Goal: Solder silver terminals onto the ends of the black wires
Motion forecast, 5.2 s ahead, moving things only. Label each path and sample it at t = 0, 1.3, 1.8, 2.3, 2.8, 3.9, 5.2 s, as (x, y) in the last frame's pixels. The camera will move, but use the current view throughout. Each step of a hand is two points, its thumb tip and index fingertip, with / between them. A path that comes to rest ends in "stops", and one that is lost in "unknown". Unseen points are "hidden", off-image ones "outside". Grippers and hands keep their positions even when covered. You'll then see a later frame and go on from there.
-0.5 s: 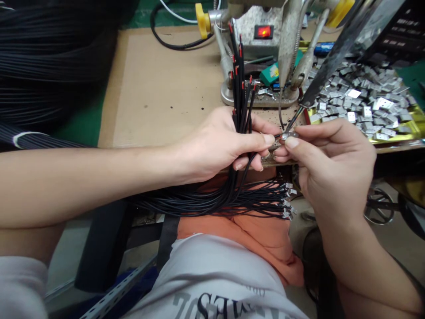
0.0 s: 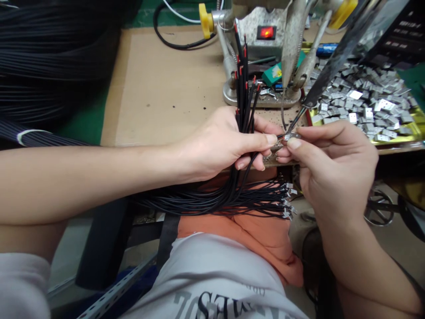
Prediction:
bundle of black wires with red tips: (242, 146) (250, 158) (251, 157) (249, 152) (251, 154) (246, 154) (240, 136)
small silver terminal: hidden hidden hidden hidden (331, 129) (290, 172) (293, 133)
left hand: (278, 141)/(284, 136) (281, 175)/(290, 167) (292, 175)/(299, 174) (287, 173)/(282, 167) (281, 169)/(279, 175) (280, 180)/(283, 180) (274, 145)/(284, 139)
right hand: (286, 139)/(302, 136) (340, 139)/(343, 132) (323, 135)/(310, 136) (325, 146)/(325, 143) (344, 130)/(328, 125) (289, 172)/(296, 178) (287, 133)/(303, 130)

